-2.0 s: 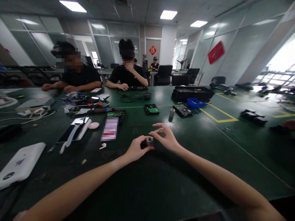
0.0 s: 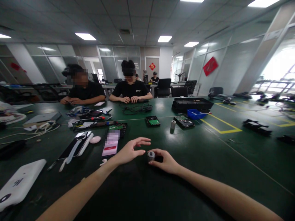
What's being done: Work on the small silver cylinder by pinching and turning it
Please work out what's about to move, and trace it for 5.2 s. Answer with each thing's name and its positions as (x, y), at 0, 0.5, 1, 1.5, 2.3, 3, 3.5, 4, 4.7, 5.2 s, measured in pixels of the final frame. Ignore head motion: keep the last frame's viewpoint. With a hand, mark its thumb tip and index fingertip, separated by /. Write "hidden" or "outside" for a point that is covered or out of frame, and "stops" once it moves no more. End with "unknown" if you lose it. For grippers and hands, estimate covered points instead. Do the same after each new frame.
tiny metal gear: hidden hidden (141, 143) (130, 152) hidden hidden hidden hidden (130, 146) (135, 145)
left hand: (145, 153)/(152, 142) (148, 150)/(150, 143) (141, 145)/(135, 147) (128, 152)/(126, 155) (151, 153)/(146, 153) (149, 155)/(154, 149) (149, 151)/(152, 147) (153, 155)/(153, 150) (130, 146)/(128, 144) (134, 146)/(134, 145)

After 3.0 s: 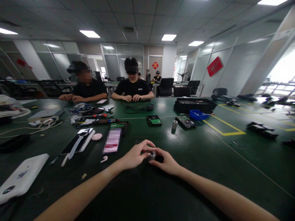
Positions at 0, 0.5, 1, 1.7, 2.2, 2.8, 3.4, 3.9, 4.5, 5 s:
left hand: (150, 155)/(155, 148) (151, 151)/(153, 146) (154, 155)/(154, 149) (131, 145)/(129, 143) (135, 144)/(135, 143) (152, 153)/(152, 154) (157, 153)/(148, 148) (156, 153)/(150, 150) (154, 152)/(152, 149) (131, 143)/(128, 141)

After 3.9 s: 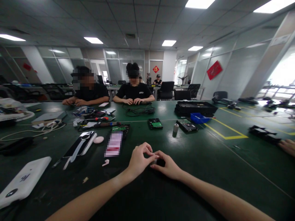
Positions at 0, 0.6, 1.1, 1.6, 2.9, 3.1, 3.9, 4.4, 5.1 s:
tiny metal gear: hidden hidden hidden (148, 146) hidden hidden hidden (136, 145) hidden
left hand: (158, 157)/(152, 153) (155, 155)/(153, 153) (132, 146)/(130, 144) (145, 144)/(141, 146) (154, 163)/(155, 150) (154, 163)/(155, 148) (133, 145)/(132, 143) (137, 145)/(135, 143) (155, 158)/(157, 153)

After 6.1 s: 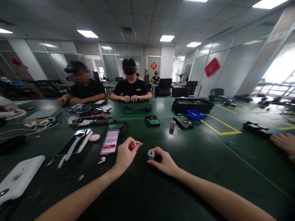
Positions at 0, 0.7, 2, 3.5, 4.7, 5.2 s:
small silver cylindrical motor: (151, 155) (157, 152) (149, 159) stops
tiny metal gear: (142, 144) (129, 149) hidden hidden hidden hidden
left hand: (141, 145)/(136, 149) (129, 148)/(126, 149) (152, 158)/(150, 156) (154, 169)/(147, 153) (154, 169)/(151, 156) (154, 169)/(153, 159)
right hand: (149, 162)/(150, 153) (157, 157)/(156, 149) (150, 170)/(149, 157) (159, 156)/(156, 147) (162, 149)/(159, 148) (150, 160)/(147, 159)

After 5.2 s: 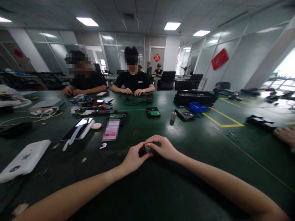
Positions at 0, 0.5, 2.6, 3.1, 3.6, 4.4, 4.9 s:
tiny metal gear: hidden hidden (168, 135) (168, 135) (168, 135) (151, 138) (155, 136)

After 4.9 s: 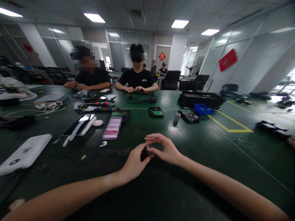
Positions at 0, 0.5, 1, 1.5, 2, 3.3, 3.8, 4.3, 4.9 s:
tiny metal gear: (157, 137) (161, 135) (165, 134) (167, 137) hidden hidden (135, 132) hidden hidden
left hand: (151, 155)/(152, 146) (151, 155)/(153, 147) (151, 156)/(152, 146) (151, 155)/(153, 145) (152, 155)/(153, 146) (154, 148)/(149, 136) (135, 131)/(132, 130) (129, 133)/(129, 129) (152, 145)/(149, 141)
right hand: (150, 150)/(147, 137) (151, 147)/(148, 139) (166, 134)/(172, 135) (168, 138)/(167, 136) (152, 146)/(148, 145) (149, 159)/(148, 146) stops

